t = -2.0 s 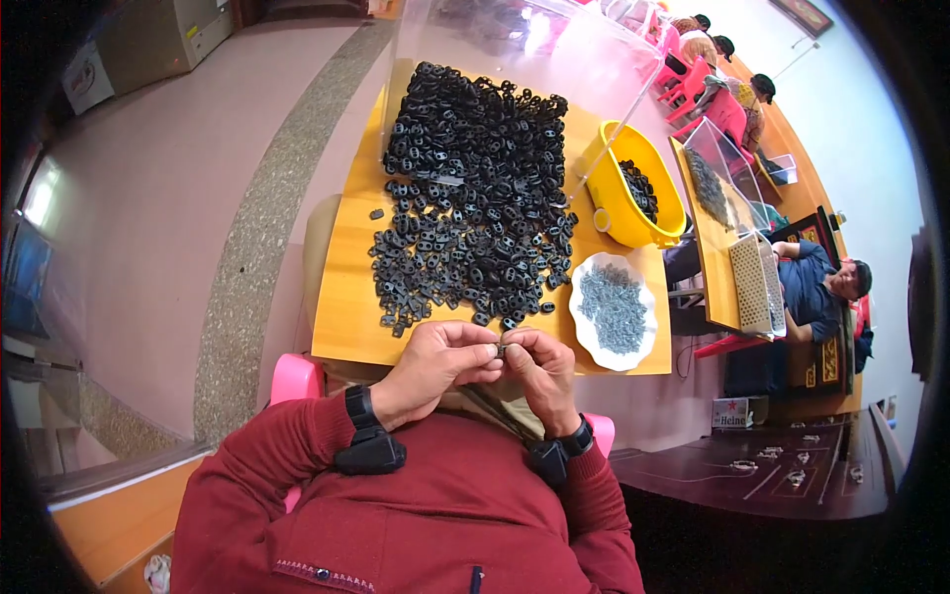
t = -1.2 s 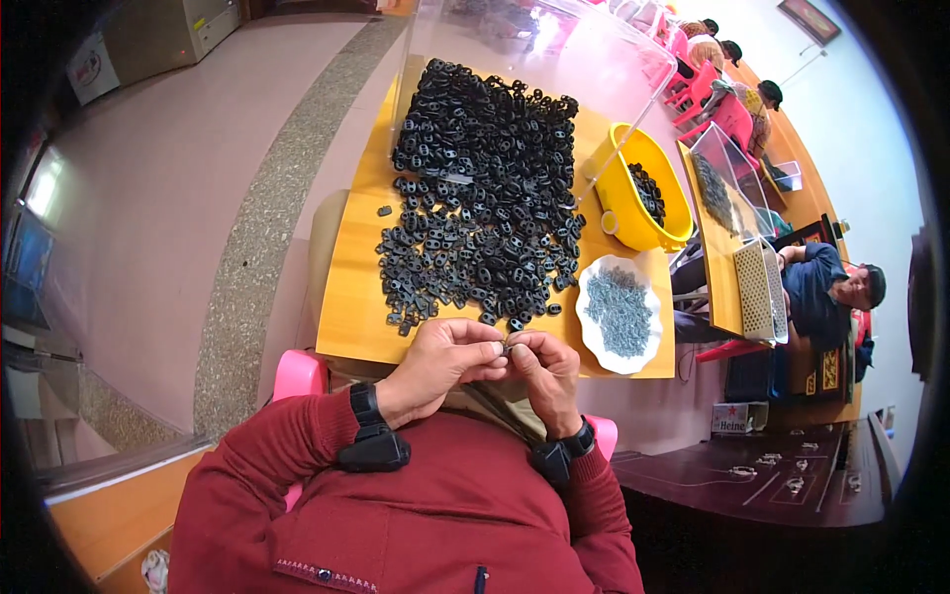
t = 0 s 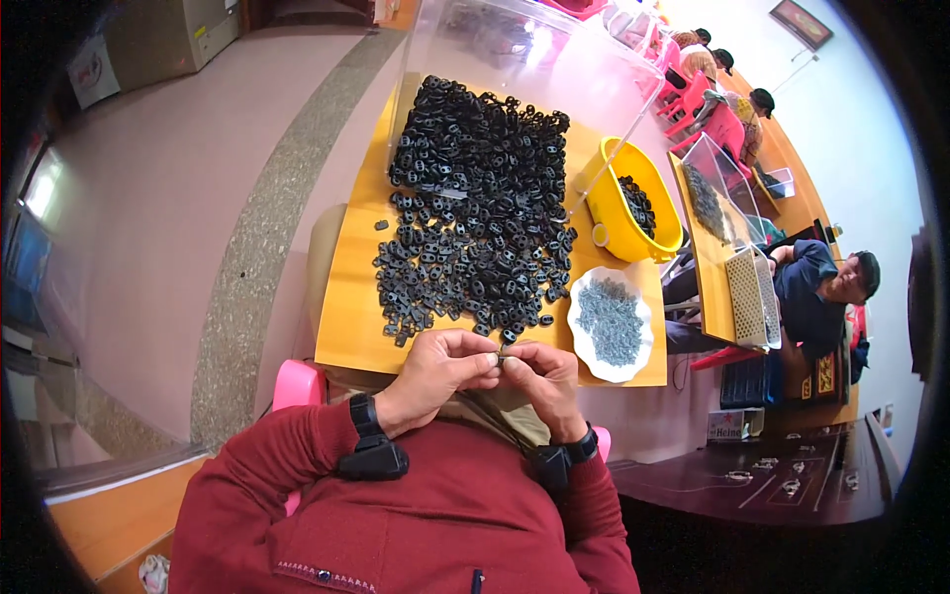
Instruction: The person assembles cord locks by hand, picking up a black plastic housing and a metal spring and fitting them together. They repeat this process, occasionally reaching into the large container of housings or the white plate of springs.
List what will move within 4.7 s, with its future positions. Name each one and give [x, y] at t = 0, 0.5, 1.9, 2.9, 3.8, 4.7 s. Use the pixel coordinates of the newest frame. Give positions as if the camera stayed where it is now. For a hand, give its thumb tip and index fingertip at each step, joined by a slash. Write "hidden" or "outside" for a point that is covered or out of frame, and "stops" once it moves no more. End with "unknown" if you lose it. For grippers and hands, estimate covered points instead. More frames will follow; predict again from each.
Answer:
black plastic cord lock housing: hidden hidden [525, 329] [517, 350] [528, 347] [512, 355]
small black plunger with metal spring: hidden hidden [472, 331] [487, 347] [488, 350] [490, 356]
left hand: [489, 356]/[494, 350] [482, 346]/[484, 343] [467, 330]/[468, 325] [478, 345]/[479, 340] [481, 347]/[482, 343] [483, 352]/[485, 347]
right hand: [510, 359]/[505, 353] [516, 300]/[520, 283] [530, 337]/[533, 323] [519, 359]/[518, 336] [528, 351]/[519, 335] [512, 365]/[509, 339]

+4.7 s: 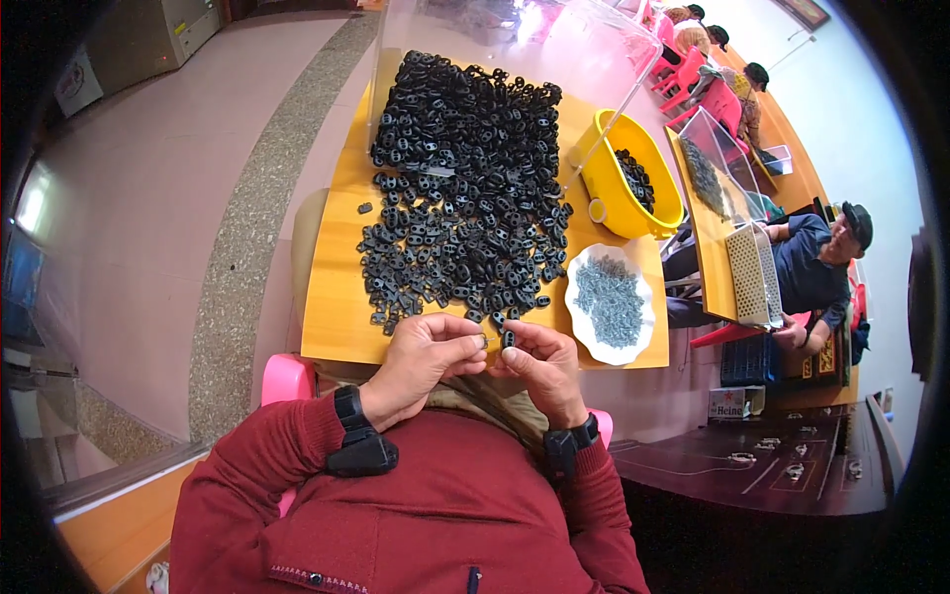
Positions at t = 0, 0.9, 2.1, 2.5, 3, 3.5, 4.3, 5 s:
black plastic cord lock housing: [508, 340] [503, 346] [503, 341] [503, 333] [489, 352] [487, 343] [506, 337] [499, 340]
right hand: [507, 351]/[504, 323] [504, 357]/[499, 329] [504, 352]/[500, 323] [510, 346]/[499, 324] [500, 359]/[489, 344] [495, 352]/[493, 335] [515, 337]/[505, 322] [508, 347]/[497, 324]

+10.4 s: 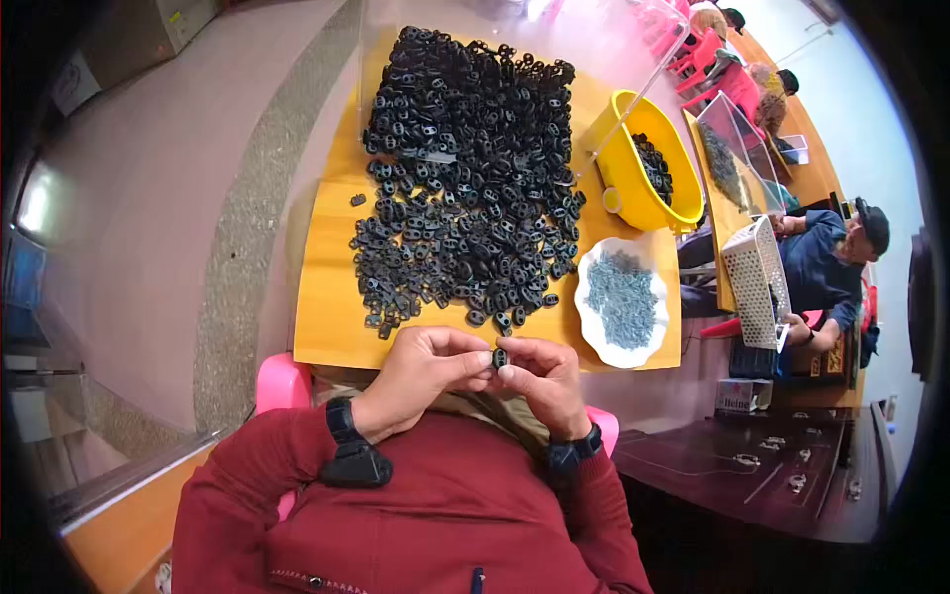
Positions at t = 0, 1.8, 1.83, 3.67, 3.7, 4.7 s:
black plastic cord lock housing: [499, 358] [500, 364] [500, 364] [568, 337] [583, 325] [617, 305]
left hand: [482, 355]/[486, 351] [482, 363]/[486, 358] [481, 363]/[486, 358] [491, 377]/[491, 372] [490, 376]/[489, 371] [390, 379]/[402, 359]
right hand: [504, 371]/[498, 341] [507, 381]/[500, 354] [507, 381]/[500, 354] [560, 360]/[557, 336] [580, 345]/[580, 321] [370, 339]/[358, 275]

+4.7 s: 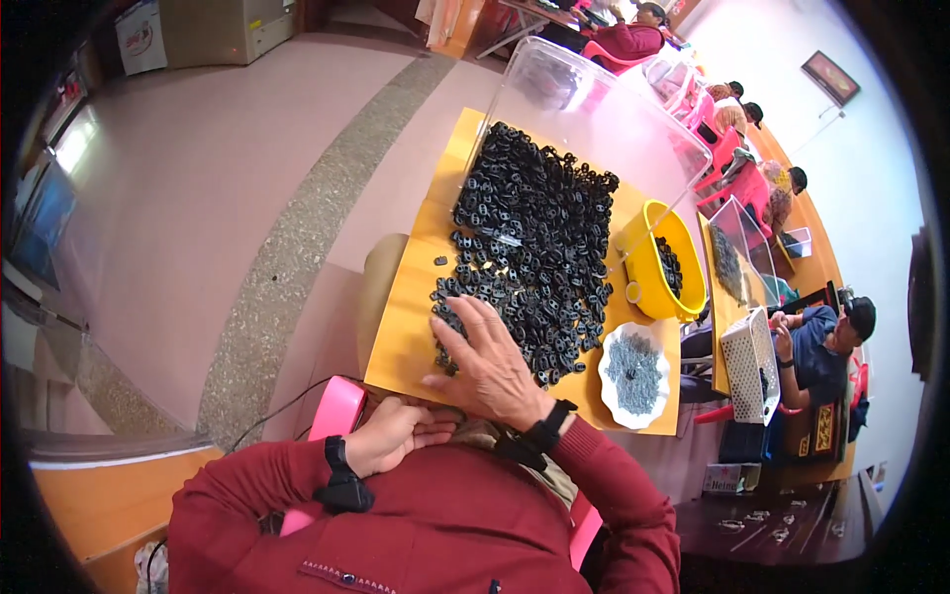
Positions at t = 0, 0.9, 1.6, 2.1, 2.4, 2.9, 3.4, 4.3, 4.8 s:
handful of flat black plastic plungers: [453, 339] [450, 326] [446, 337] [443, 342] [444, 346] [445, 347] [445, 347] [711, 297] hidden
right hand: [437, 375]/[443, 320] [433, 341]/[437, 323] [432, 347]/[436, 341] [428, 353]/[435, 347] [427, 354]/[432, 346] [416, 358]/[440, 349] [416, 357]/[446, 350] [707, 282]/[707, 299] [815, 352]/[797, 374]

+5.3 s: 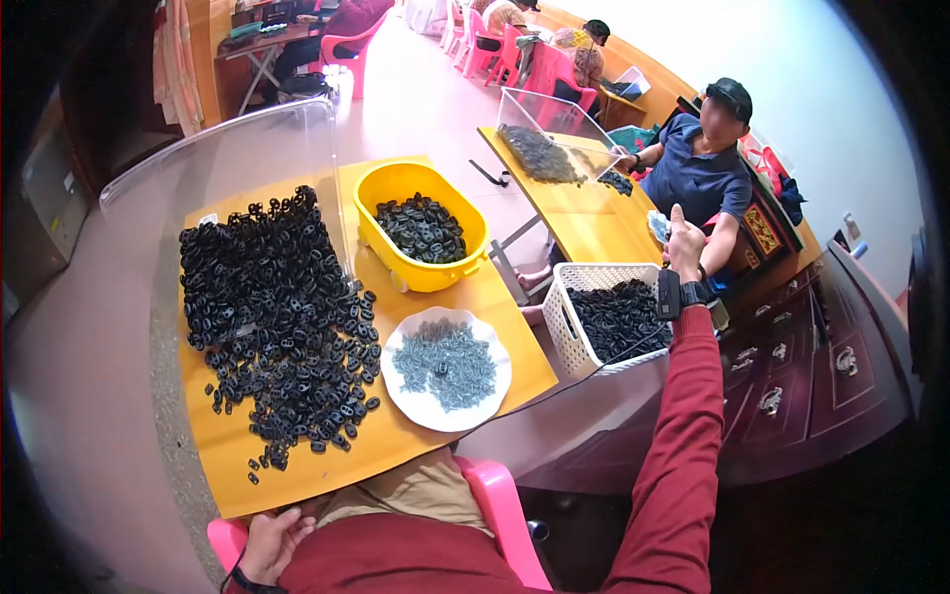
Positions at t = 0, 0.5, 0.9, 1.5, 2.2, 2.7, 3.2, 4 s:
left hand: [294, 512]/[293, 495] [306, 535]/[314, 524] [298, 529]/[307, 518] [295, 529]/[303, 518] [295, 533]/[304, 521] [294, 537]/[305, 522] [301, 535]/[308, 512] [251, 513]/[250, 492]
right hand: [676, 205]/[667, 233] [656, 208]/[654, 235] [656, 202]/[654, 227] [660, 203]/[656, 230] [646, 204]/[644, 220] [669, 203]/[679, 205] [673, 185]/[666, 191] [372, 454]/[375, 444]

